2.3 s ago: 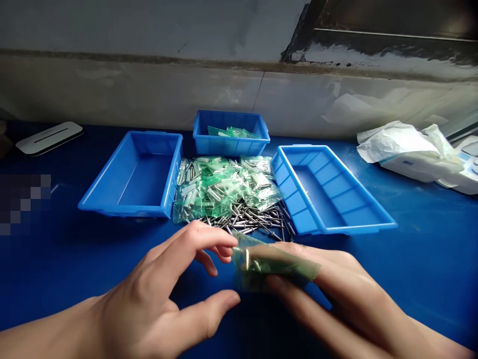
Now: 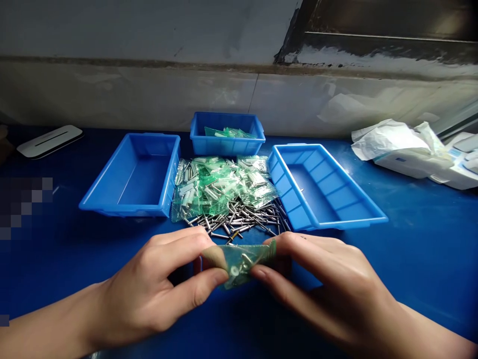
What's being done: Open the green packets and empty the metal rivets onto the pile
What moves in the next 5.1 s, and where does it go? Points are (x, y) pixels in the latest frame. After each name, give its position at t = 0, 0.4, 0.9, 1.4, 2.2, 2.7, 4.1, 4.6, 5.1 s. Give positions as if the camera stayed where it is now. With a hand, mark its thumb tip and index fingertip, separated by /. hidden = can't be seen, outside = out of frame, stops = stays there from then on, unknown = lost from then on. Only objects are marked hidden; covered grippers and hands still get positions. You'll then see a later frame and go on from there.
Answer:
small green plastic packet of hardware: (240, 264) (240, 265) (242, 268) (241, 268) (257, 257) (250, 256) (249, 260) (248, 259) (248, 263)
left hand: (214, 266)/(220, 284) (216, 270)/(225, 284) (215, 272)/(222, 291) (217, 273)/(223, 291) (217, 284)/(256, 282) (218, 268)/(220, 286) (209, 272)/(220, 288) (220, 278)/(219, 273) (212, 281)/(221, 291)
right hand: (256, 262)/(271, 283) (259, 266)/(275, 292) unknown

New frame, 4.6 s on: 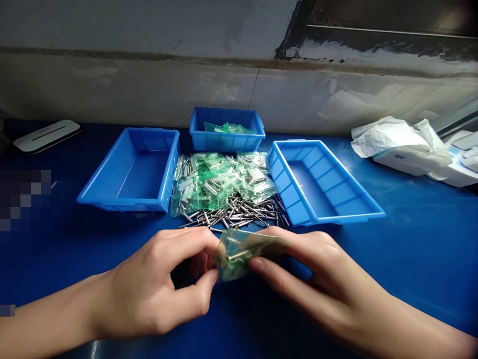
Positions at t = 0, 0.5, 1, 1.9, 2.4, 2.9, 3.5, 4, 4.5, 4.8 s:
small green plastic packet of hardware: (246, 252) (246, 257) (248, 255) (245, 251) (245, 252) (243, 250) (243, 251) (234, 248) (242, 245) (241, 247)
left hand: (218, 271)/(218, 266) (211, 274)/(220, 283) (214, 262)/(232, 281) (214, 262)/(224, 281) (212, 265)/(221, 277) (206, 264)/(219, 276) (203, 266)/(219, 278) (209, 269)/(223, 285) (215, 269)/(251, 277) (217, 258)/(224, 220)
right hand: (251, 261)/(248, 275) (253, 260)/(251, 278) (252, 259)/(249, 274) (250, 251)/(245, 267) (250, 262)/(243, 272) (247, 253)/(251, 272) (247, 256)/(266, 286) (240, 289)/(231, 271) (260, 275)/(243, 284) (247, 269)/(242, 267)

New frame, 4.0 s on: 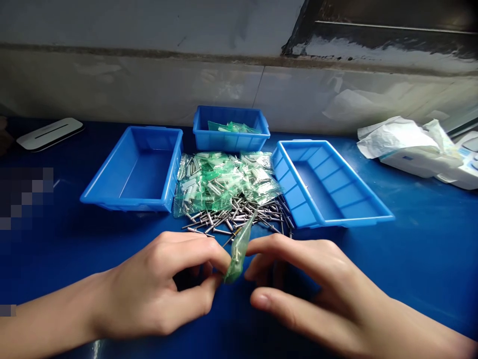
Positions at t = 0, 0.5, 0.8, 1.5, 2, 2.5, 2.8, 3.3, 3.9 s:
left hand: (213, 271)/(227, 287) (220, 272)/(256, 281) (221, 260)/(229, 221) (219, 259)/(209, 277) (218, 253)/(206, 281) (224, 254)/(228, 268) (227, 260)/(228, 274) (226, 264)/(227, 275) (225, 262)/(224, 280)
right hand: (246, 293)/(236, 274) (266, 278)/(250, 288) (252, 272)/(247, 269) (257, 258)/(258, 275) (256, 257)/(260, 278) (259, 255)/(260, 278) (258, 254)/(256, 274) (258, 259)/(261, 281) (255, 259)/(272, 290)

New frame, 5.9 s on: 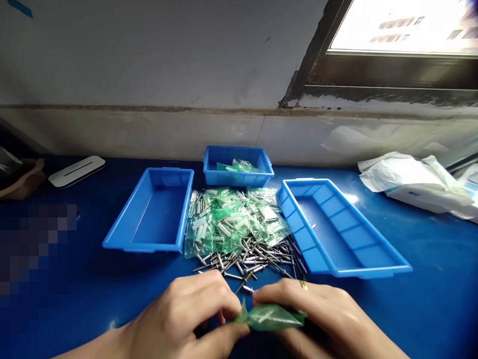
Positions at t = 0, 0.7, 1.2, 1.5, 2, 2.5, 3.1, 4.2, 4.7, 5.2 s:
small green plastic packet of hardware: (270, 317) (276, 295) (268, 302) (269, 302) (258, 314) (270, 310) (264, 306) (258, 299) (262, 299) (251, 305)
left hand: (256, 312)/(249, 283) (239, 319)/(260, 318) (236, 306)/(249, 318) (233, 317)/(253, 332) (241, 342)/outside (229, 311)/(249, 283) (239, 317)/(245, 322) (239, 317)/(239, 322) (243, 319)/(238, 323) (246, 335)/(241, 343)
right hand: (274, 310)/(250, 308) (278, 310)/(272, 318) (272, 307)/(275, 323) (268, 307)/(288, 329) outside/(244, 305) (281, 334)/(259, 340) (291, 324)/(262, 324) (296, 352)/outside unknown

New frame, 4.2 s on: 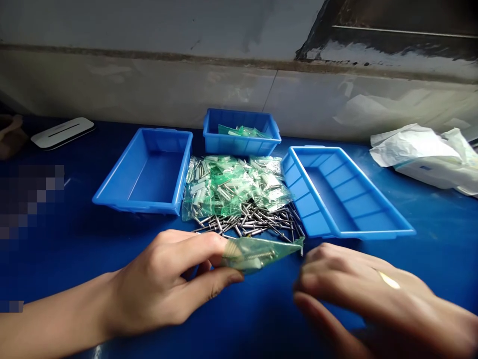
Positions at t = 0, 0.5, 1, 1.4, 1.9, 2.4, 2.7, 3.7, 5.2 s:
small green plastic packet of hardware: (258, 254) (262, 253) (250, 259) (265, 257) (266, 261) (261, 260) (259, 259) (263, 259) (257, 264)
left hand: (237, 269)/(237, 274) (242, 270)/(236, 273) (244, 284)/(238, 290) (244, 289)/(254, 294) (222, 262)/(239, 277) (227, 271)/(239, 284) (223, 270)/(239, 279) (221, 269)/(245, 270) (239, 292)/(267, 313)

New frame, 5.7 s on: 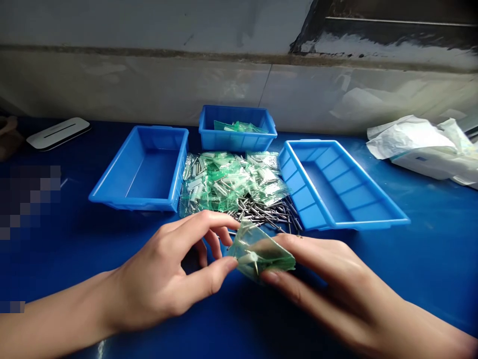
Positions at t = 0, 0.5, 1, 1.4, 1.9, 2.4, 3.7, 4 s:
small green plastic packet of hardware: (259, 253) (253, 266) (252, 266) (254, 259) (251, 247) (255, 256) (252, 263) (244, 259)
left hand: (226, 258)/(244, 240) (231, 265)/(227, 278) (241, 271)/(221, 297) (242, 272)/(229, 282) (228, 251)/(226, 266) (225, 246)/(223, 256) (236, 258)/(235, 232) (233, 263)/(225, 227)
right hand: (266, 263)/(261, 279) (259, 281)/(245, 279) (258, 270)/(245, 264) (260, 266)/(261, 277) (267, 257)/(271, 277) (280, 251)/(275, 263) (262, 266)/(264, 294) (257, 260)/(276, 290)

